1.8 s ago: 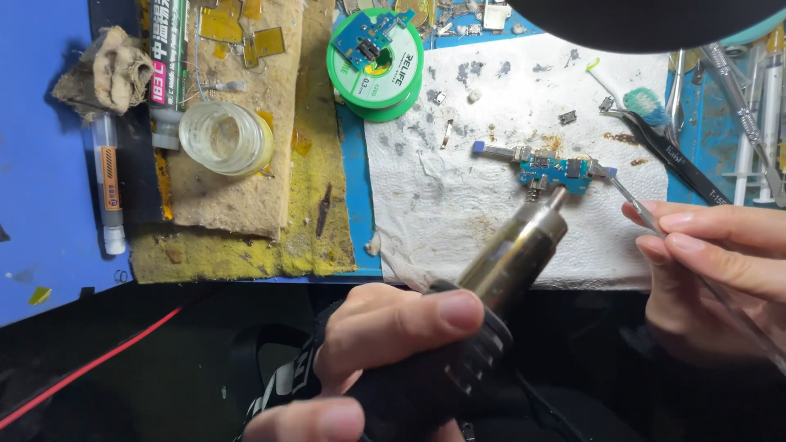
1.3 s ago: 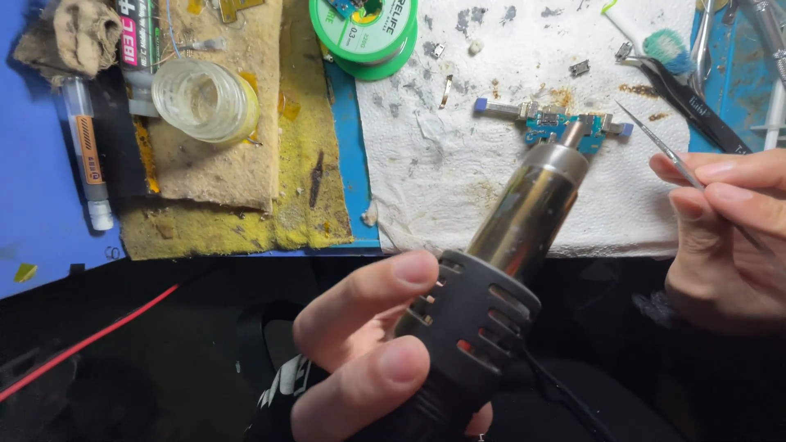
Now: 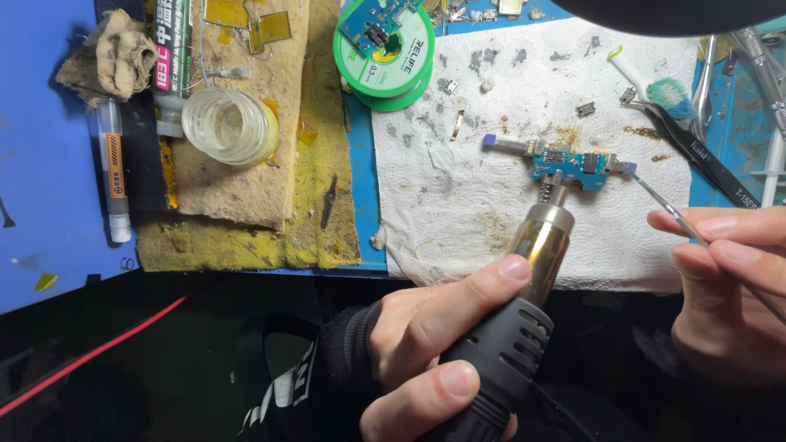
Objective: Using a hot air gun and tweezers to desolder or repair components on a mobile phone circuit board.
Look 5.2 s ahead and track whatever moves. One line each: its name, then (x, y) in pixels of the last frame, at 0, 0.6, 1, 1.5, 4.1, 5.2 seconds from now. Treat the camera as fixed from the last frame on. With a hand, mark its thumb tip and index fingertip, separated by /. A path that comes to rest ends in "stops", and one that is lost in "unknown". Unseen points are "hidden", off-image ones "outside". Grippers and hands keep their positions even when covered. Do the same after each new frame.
black hot air gun with metal nozzle: (506, 340) (498, 316) (510, 312) (508, 310) hidden (507, 315)
metal scalpel: (703, 243) (654, 227) (644, 221) (667, 216) (647, 212) (653, 218)
left hand: (526, 409)/(448, 362) (538, 369)/(452, 343) (541, 372)/(460, 333) (528, 375)/(452, 342) unknown
right hand: (691, 260)/(724, 254) (683, 261)/(704, 241) (660, 249)/(695, 238) (730, 257)/(725, 230) (675, 236)/(702, 234) (683, 247)/(706, 247)

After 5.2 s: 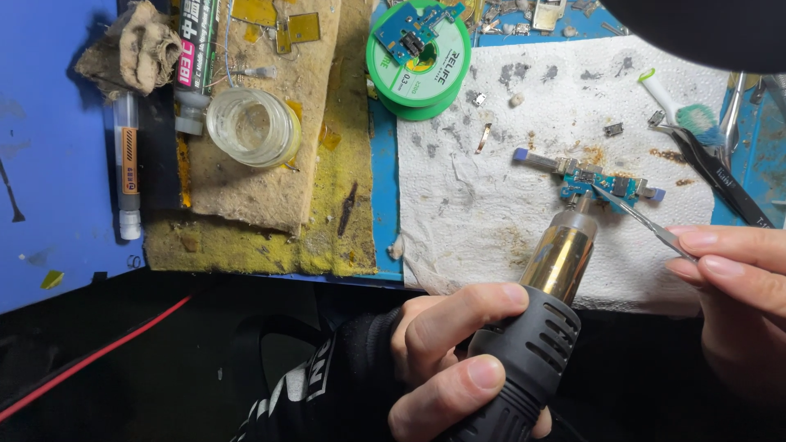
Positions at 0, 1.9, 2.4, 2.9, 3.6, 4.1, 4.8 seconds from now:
metal scalpel: (666, 237) (654, 223) (758, 212) (728, 187) (695, 207) (695, 212) (682, 212)
right hand: (693, 267)/(718, 270) (682, 251)/(709, 259) (761, 253)/(735, 259) outside/(753, 221) (760, 239)/(720, 244) (759, 245)/(729, 244) (735, 221)/(716, 234)

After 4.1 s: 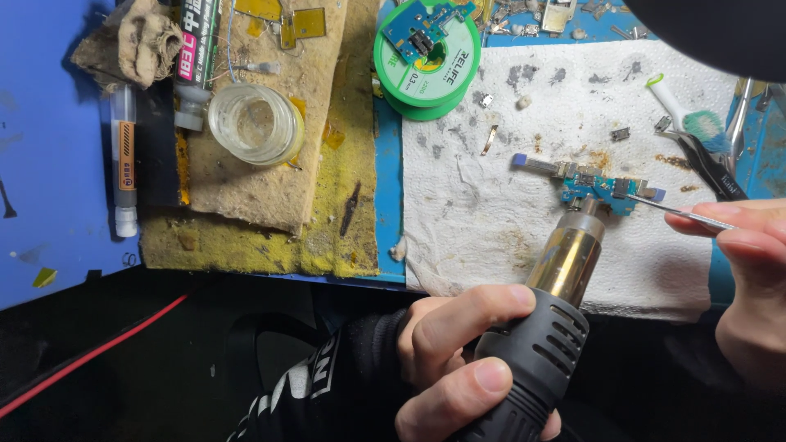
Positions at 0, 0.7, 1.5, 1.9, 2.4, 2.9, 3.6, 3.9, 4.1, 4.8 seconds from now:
black hot air gun with metal nozzle: (540, 336) (530, 338) (531, 347) (535, 346) (533, 347) (512, 345) (511, 345) (515, 346) (518, 346) (522, 349)
metal scalpel: (698, 217) (685, 217) stops
left hand: (582, 404)/(488, 366) (574, 405)/(480, 369) (575, 414)/(479, 378) (577, 419)/(482, 382) (570, 418)/(473, 381) (537, 418)/(454, 390) (546, 400)/(454, 379) (550, 400)/(460, 379) (555, 398)/(463, 378) (563, 406)/(466, 380)
right hand: (762, 250)/(730, 249) (738, 227)/(717, 239) (740, 233)/(715, 239) (749, 247)/(728, 244) (735, 226)/(712, 241) (734, 226)/(719, 241) (738, 226)/(712, 244) (737, 234)/(725, 247) (740, 234)/(719, 249) (741, 238)/(705, 250)

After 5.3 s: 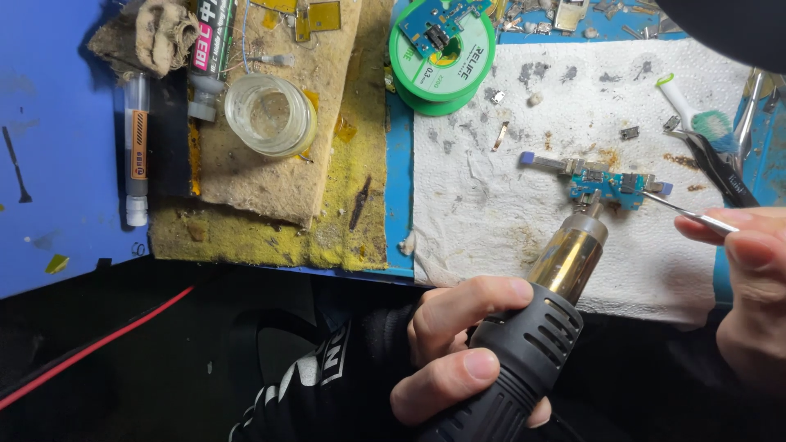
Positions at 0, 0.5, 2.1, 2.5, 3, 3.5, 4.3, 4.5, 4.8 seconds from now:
black hot air gun with metal nozzle: (533, 331) (501, 364) (378, 314) (411, 305) (433, 316) (473, 308) (460, 323) (466, 320) (448, 322)
metal scalpel: (706, 220) hidden hidden hidden hidden (639, 246) (653, 243) (648, 205) (632, 222)
blue circuit board in a spring clamp holder: (604, 187) (613, 197) hidden (551, 222) stops
left hand: (572, 389)/(477, 356) (541, 414)/(440, 386) (422, 350)/(332, 282) (481, 368)/(407, 265) (481, 365)/(377, 277) (526, 351)/(435, 288) (503, 390)/(408, 277) (516, 386)/(412, 272) (489, 393)/(392, 289)
right hand: (772, 252)/(730, 252) (699, 321)/(706, 295) unknown

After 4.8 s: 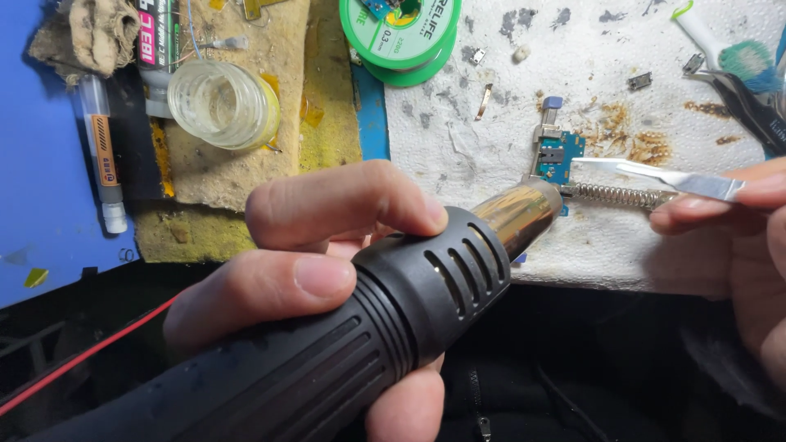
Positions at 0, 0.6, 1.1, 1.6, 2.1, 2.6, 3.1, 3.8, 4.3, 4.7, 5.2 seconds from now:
black hot air gun with metal nozzle: (378, 317) (380, 324) (369, 308) (350, 319) (419, 350) (417, 351) (418, 340) (419, 345) (412, 339) (408, 337) (405, 342)
metal scalpel: (690, 183) (680, 201) (660, 198) (659, 198) (662, 196) (652, 198) (645, 201) (643, 202) (639, 198) (641, 198) (647, 198)
left hand: (419, 417)/(316, 276) (425, 426)/(317, 278) (414, 405)/(305, 263) (387, 425)/(261, 256) outside/(375, 279) outside/(362, 310) outside/(370, 299) outside/(342, 330) outside/(337, 316) outside/(342, 315) outside/(336, 307)
right hand: outside/(748, 236) outside/(737, 229) outside/(723, 216) outside/(716, 215) outside/(718, 204) outside/(711, 219) (773, 192)/(704, 217) (771, 189)/(706, 223) (766, 195)/(699, 204) (761, 187)/(696, 213) (771, 193)/(695, 205)

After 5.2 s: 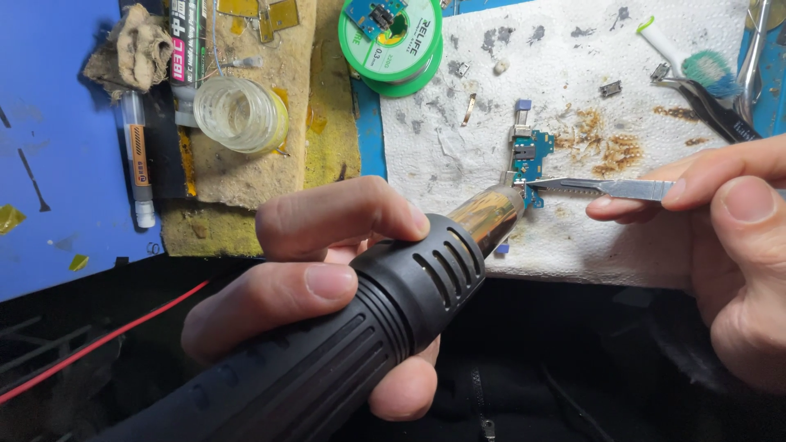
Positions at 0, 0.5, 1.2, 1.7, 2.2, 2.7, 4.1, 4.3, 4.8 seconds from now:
black hot air gun with metal nozzle: (376, 314) (374, 315) (372, 313) (367, 311) (364, 307) stops
left hand: (408, 412)/(315, 284) (404, 416)/(314, 293) (399, 409)/(317, 290) (395, 408)/(303, 279) (410, 388)/(316, 274) (410, 391)/(312, 277) (397, 382)/(310, 271) (410, 379)/(317, 254) (407, 383)/(314, 264)

